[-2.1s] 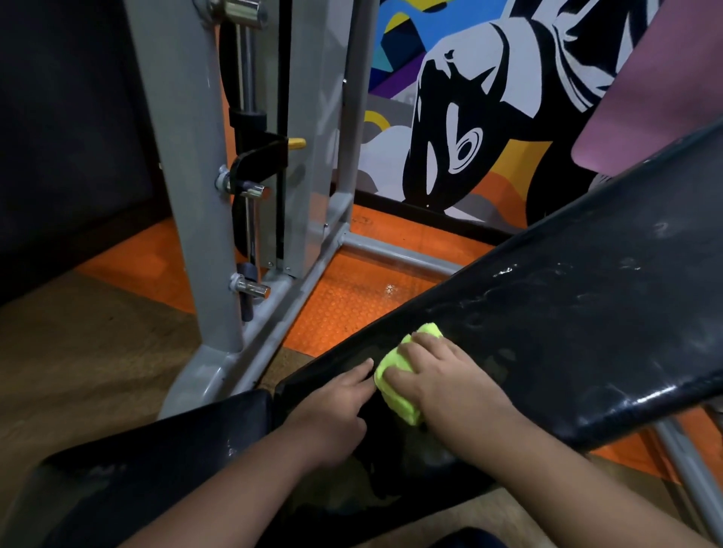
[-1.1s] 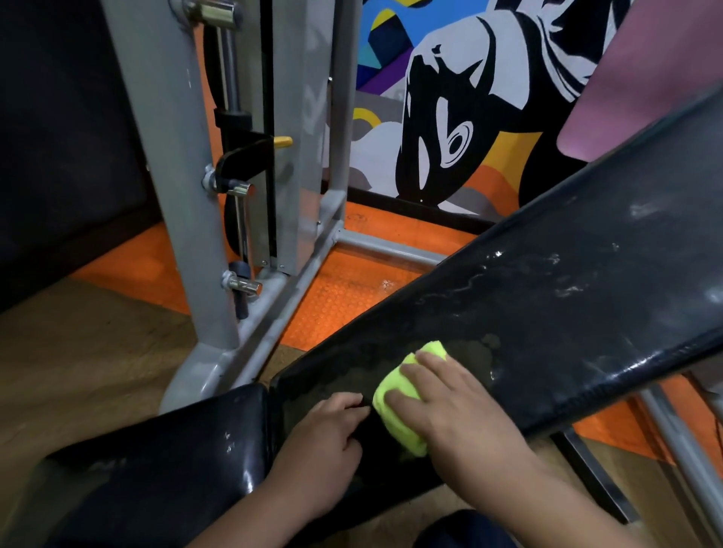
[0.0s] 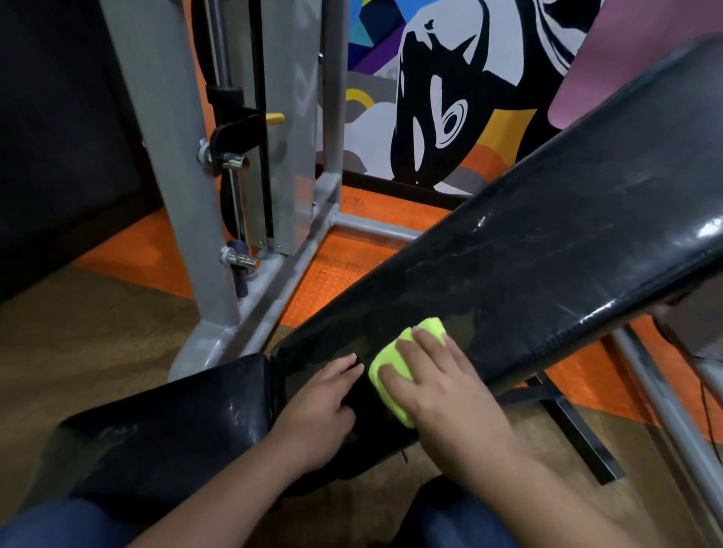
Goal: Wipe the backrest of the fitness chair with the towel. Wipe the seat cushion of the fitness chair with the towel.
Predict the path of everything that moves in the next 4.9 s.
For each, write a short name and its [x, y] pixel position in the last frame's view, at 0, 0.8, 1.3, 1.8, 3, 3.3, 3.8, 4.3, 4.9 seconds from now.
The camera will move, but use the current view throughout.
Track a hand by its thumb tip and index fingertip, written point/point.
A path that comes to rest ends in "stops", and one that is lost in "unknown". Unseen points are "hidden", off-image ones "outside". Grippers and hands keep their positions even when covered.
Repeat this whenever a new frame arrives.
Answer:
neon green towel: [404, 367] [416, 391] [416, 406] [396, 374] [372, 313] [372, 304] [358, 310] [368, 285] [350, 286]
left hand: [343, 405]/[364, 358] [419, 408]/[406, 350] [408, 465]/[424, 397] [395, 402]/[392, 342] [369, 327]/[372, 290] [367, 318]/[372, 286] [350, 323]/[358, 296] [364, 296]/[369, 272] [357, 286]/[355, 281]
right hand: [418, 401]/[396, 370] [426, 446]/[388, 371] [444, 351]/[433, 330] [435, 345]/[429, 328] [412, 331]/[415, 298] [404, 326]/[410, 294] [399, 317]/[400, 277] [403, 319]/[402, 280] [403, 318]/[406, 287]

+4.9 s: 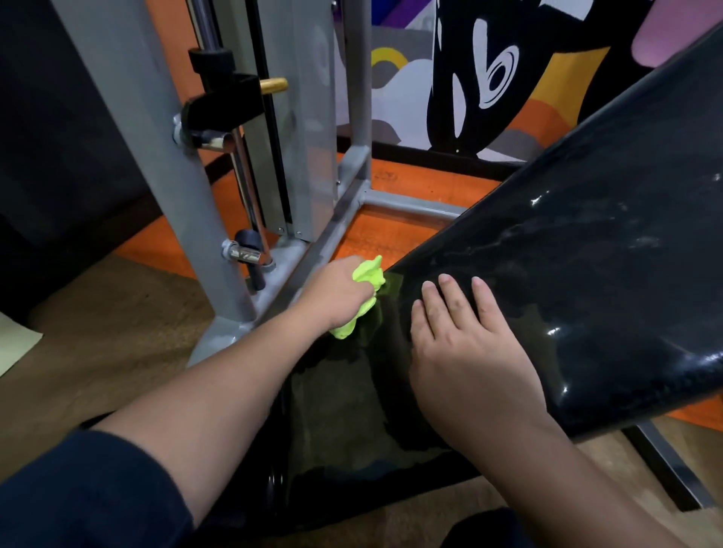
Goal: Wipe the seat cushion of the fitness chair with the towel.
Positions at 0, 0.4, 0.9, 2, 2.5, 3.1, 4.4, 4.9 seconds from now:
neon green towel: [361, 288] [344, 315] [347, 325] [348, 367] [356, 418] [368, 456] [342, 479] [341, 421]
left hand: [368, 288]/[368, 280] [345, 314]/[350, 288] [345, 339]/[351, 308] [341, 386]/[349, 347] [344, 451]/[364, 392] [370, 501]/[375, 425] [332, 516]/[350, 444] [336, 449]/[347, 392]
right hand: [421, 340]/[427, 294] [419, 344]/[427, 294] [414, 343]/[416, 285] [411, 346]/[419, 294] [410, 353]/[419, 295] [410, 351]/[419, 297] [370, 386]/[373, 338] [371, 380]/[373, 336]

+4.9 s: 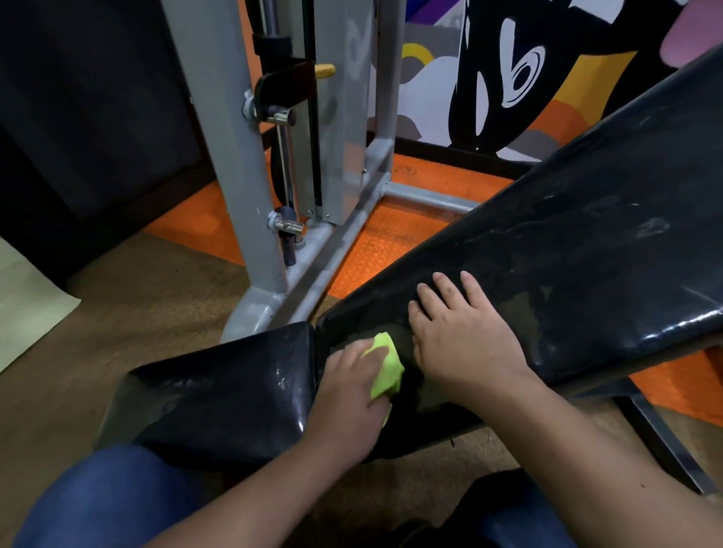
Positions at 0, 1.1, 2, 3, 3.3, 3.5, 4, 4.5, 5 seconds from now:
neon green towel: [383, 367] [378, 319] [372, 292] [346, 320] [347, 328] [362, 331] [362, 344] [363, 377] [376, 371]
left hand: [379, 391]/[389, 343] [368, 340]/[384, 305] [366, 299]/[374, 272] [342, 322]/[350, 296] [344, 333]/[352, 307] [356, 346]/[369, 316] [356, 358]/[368, 333] [356, 395]/[373, 354] [372, 395]/[382, 350]
right hand: [415, 329]/[414, 295] [417, 327]/[421, 301] [400, 320]/[401, 281] [393, 315]/[397, 274] [394, 316]/[399, 277] stops

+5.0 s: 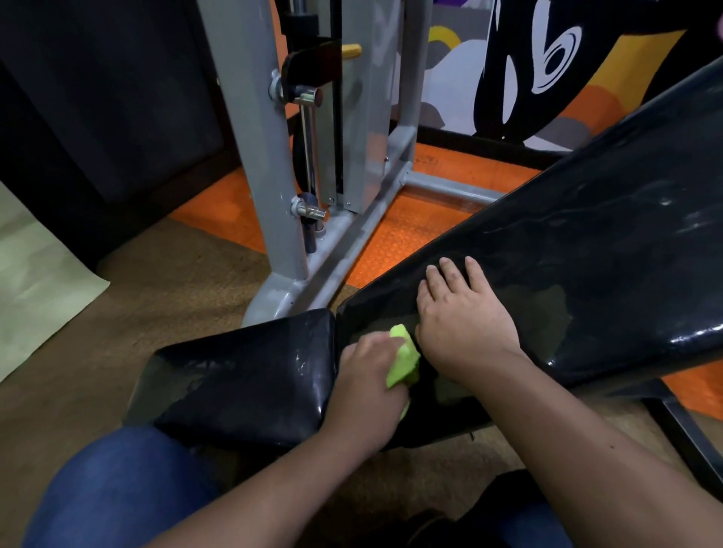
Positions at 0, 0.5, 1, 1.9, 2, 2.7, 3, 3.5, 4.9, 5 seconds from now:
neon green towel: [400, 359] [390, 413] [397, 437] [380, 370] [383, 386] [381, 330] [373, 307] [358, 308] [351, 312] [351, 326]
left hand: [395, 383]/[406, 338] [387, 446]/[394, 386] [402, 483]/[404, 410] [378, 388]/[384, 346] [378, 407]/[389, 358] [372, 347]/[387, 315] [369, 322]/[379, 296] [353, 320]/[365, 293] [348, 323]/[352, 312] [349, 339]/[358, 318]
right hand: [420, 305]/[423, 268] [420, 307]/[423, 270] [419, 308]/[423, 270] [410, 316]/[409, 277] [406, 322]/[404, 284] [401, 320]/[401, 282] [396, 316]/[397, 280] [385, 316]/[387, 279] stops

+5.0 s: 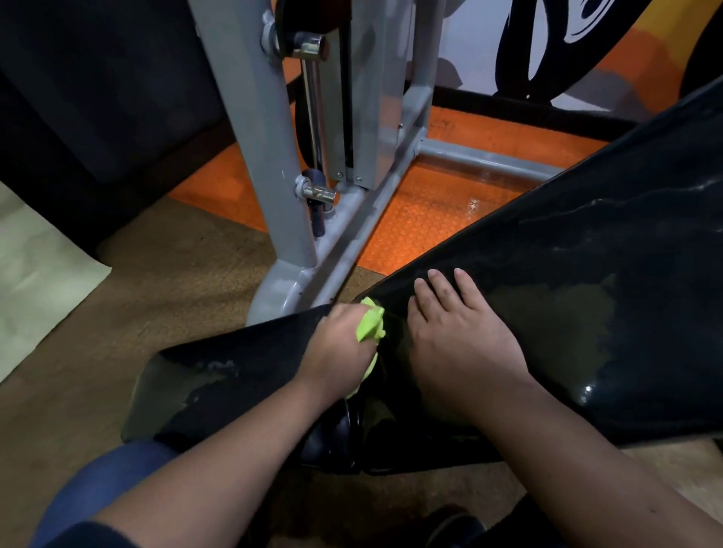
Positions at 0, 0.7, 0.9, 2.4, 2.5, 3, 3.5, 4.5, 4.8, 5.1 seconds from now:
neon green towel: [368, 328] [369, 385] [387, 394] [331, 426] [335, 433] [332, 383] [336, 375] [327, 322] [326, 316] [328, 308]
left hand: [366, 344]/[376, 318] [361, 407]/[371, 392] [381, 419]/[395, 380] [335, 456]/[347, 412] [336, 463]/[352, 421] [330, 403]/[335, 380] [327, 392]/[338, 371] [316, 329]/[323, 315] [317, 320]/[321, 311] [319, 312]/[325, 307]
right hand: [411, 329]/[411, 280] [414, 328]/[411, 284] [410, 336]/[407, 292] [403, 343]/[399, 301] [404, 345]/[399, 302] [397, 353]/[391, 307] [386, 358]/[385, 309] [371, 354]/[367, 310] stops

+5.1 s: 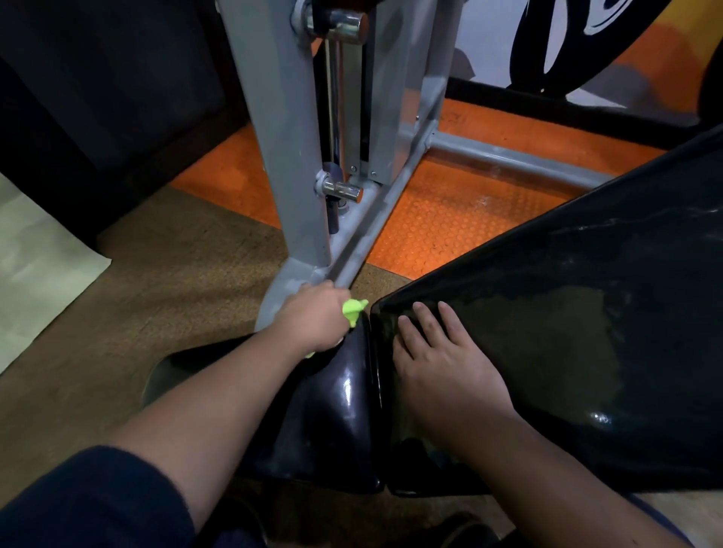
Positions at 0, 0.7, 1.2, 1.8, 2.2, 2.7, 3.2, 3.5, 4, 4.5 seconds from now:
neon green towel: [348, 313] [327, 321] [313, 346] [320, 375] [324, 382] [316, 421] [331, 464] [321, 483] [272, 438] [287, 443]
left hand: [338, 317]/[344, 312] [319, 332]/[322, 316] [304, 365]/[310, 346] [314, 393]/[322, 367] [321, 401]/[326, 370] [306, 454]/[324, 407] [316, 518]/[338, 458] [305, 537]/[330, 474] [267, 467]/[279, 421] [276, 476]/[296, 428]
right hand: [397, 367]/[391, 320] [397, 366]/[391, 320] [396, 372]/[392, 323] [395, 372]/[393, 326] [397, 371]/[392, 327] [399, 370]/[393, 328] [400, 371]/[393, 328] [401, 368]/[392, 329] [395, 373]/[387, 333] [382, 392]/[373, 354]

